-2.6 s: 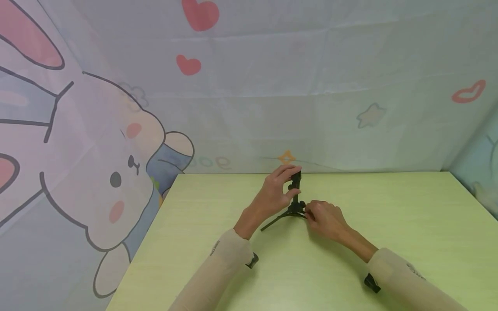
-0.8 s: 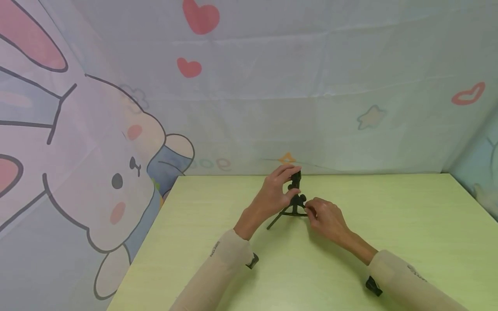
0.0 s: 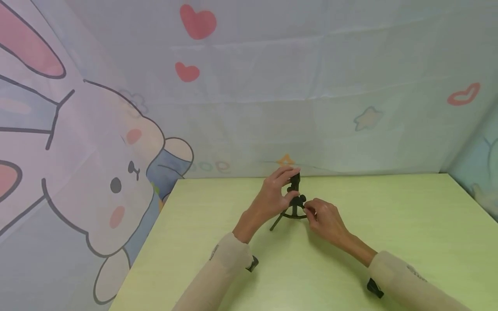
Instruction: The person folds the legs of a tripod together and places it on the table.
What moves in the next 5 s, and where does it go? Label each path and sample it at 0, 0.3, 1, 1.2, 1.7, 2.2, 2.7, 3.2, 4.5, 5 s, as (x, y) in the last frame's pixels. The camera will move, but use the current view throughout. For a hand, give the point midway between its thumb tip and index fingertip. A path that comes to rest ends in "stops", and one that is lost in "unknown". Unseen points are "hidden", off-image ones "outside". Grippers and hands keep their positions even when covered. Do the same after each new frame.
right hand: (301, 207) (300, 206) (300, 204) (299, 204) (299, 206) (298, 205) (297, 204) (296, 203) (303, 220) (303, 219)

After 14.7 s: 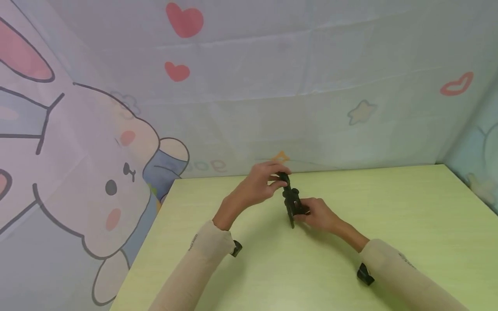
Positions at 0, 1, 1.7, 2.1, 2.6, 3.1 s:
small black tripod: (292, 199) (291, 201) (291, 207) (293, 211) stops
left hand: (285, 180) (265, 196) (264, 208) stops
right hand: (289, 212) (308, 203) (309, 202) (309, 208) stops

